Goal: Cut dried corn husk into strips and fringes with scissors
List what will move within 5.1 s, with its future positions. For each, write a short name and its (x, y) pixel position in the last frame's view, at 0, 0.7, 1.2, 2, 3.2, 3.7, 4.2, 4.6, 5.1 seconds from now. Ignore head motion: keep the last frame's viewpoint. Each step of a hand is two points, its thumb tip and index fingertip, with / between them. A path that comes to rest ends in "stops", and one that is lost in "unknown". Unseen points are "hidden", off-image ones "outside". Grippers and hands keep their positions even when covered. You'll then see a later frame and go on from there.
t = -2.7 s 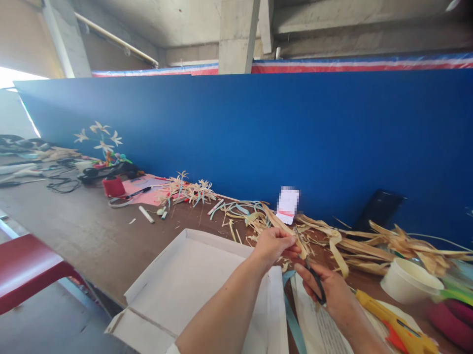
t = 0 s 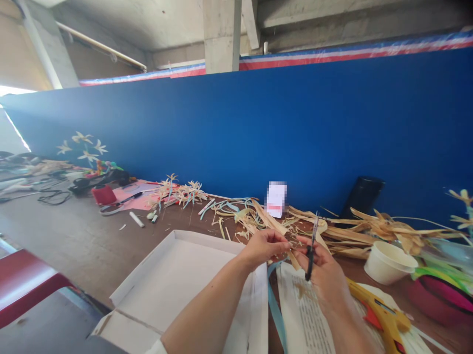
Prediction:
black-handled scissors: (312, 248) (312, 251) (313, 250) (317, 249) (287, 256) stops
dried corn husk strip: (293, 257) (277, 235) (283, 246) (295, 247) (276, 232) stops
left hand: (293, 245)/(286, 245) (270, 225)/(267, 230) (280, 234)/(275, 238) (295, 246)/(289, 248) (279, 227)/(275, 232) stops
right hand: (293, 252)/(298, 237) (296, 253)/(299, 239) (294, 249)/(298, 239) (298, 246)/(301, 239) (275, 254)/(270, 254) (275, 252)/(274, 263) (274, 253)/(274, 266) (274, 253)/(270, 252) (274, 253)/(270, 252)

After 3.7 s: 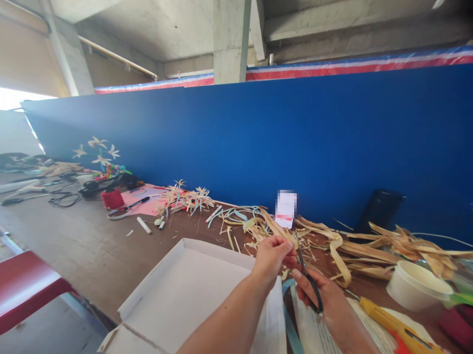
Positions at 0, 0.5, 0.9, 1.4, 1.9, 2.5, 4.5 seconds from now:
right hand: (292, 269)/(290, 281) (291, 270)/(290, 284) (291, 271)/(284, 268) (291, 271)/(284, 267) (290, 271)/(284, 269) (293, 270)/(286, 267) (295, 268)/(292, 280)

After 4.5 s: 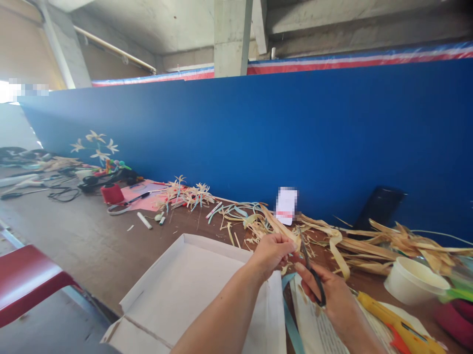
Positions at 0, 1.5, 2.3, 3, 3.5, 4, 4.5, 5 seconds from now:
right hand: (296, 263)/(292, 274) (300, 263)/(293, 260) (295, 268)/(286, 266) stops

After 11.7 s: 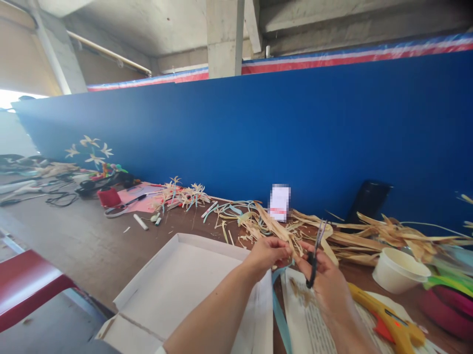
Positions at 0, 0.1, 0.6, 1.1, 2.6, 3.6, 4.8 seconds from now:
black-handled scissors: (315, 255) (314, 255) (311, 255) (320, 255) (294, 261) (290, 262) (289, 265)
dried corn husk strip: (295, 250) (294, 250) (292, 250) (295, 249) (277, 232) (274, 229) (273, 230)
left hand: (297, 250)/(290, 252) (297, 249)/(290, 252) (294, 244)/(288, 248) (292, 242)/(286, 245) (276, 231)/(275, 232) (276, 226)/(273, 231) (274, 228)/(272, 231)
right hand: (293, 256)/(300, 241) (293, 257)/(299, 241) (292, 258)/(297, 243) (300, 251)/(304, 242) (282, 258)/(277, 255) (277, 261)/(274, 257) (275, 263)/(274, 260)

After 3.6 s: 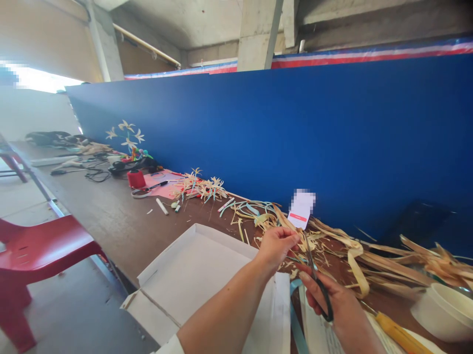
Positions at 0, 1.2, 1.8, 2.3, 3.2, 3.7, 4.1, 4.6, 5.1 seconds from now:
black-handled scissors: (316, 276) (315, 279) (315, 279) (314, 278) (352, 276) (350, 276) (348, 277) (336, 278) (314, 279)
dried corn husk strip: (300, 237) (299, 238) (299, 238) (298, 236) (323, 264) (328, 267) (333, 269) (310, 249) (297, 233)
left hand: (304, 235)/(298, 239) (300, 236)/(298, 239) (300, 237)/(297, 239) (299, 231)/(292, 231) (321, 258)/(311, 255) (328, 268)/(328, 263) (334, 272)/(329, 268) (313, 244)/(305, 246) (302, 234)/(297, 237)
right hand: (302, 273)/(295, 267) (300, 274)/(296, 270) (300, 278)/(297, 271) (303, 276)/(296, 269) (329, 267)/(331, 254) (330, 271)/(330, 264) (336, 275)/(331, 268) (318, 270)/(313, 259) (301, 274)/(294, 266)

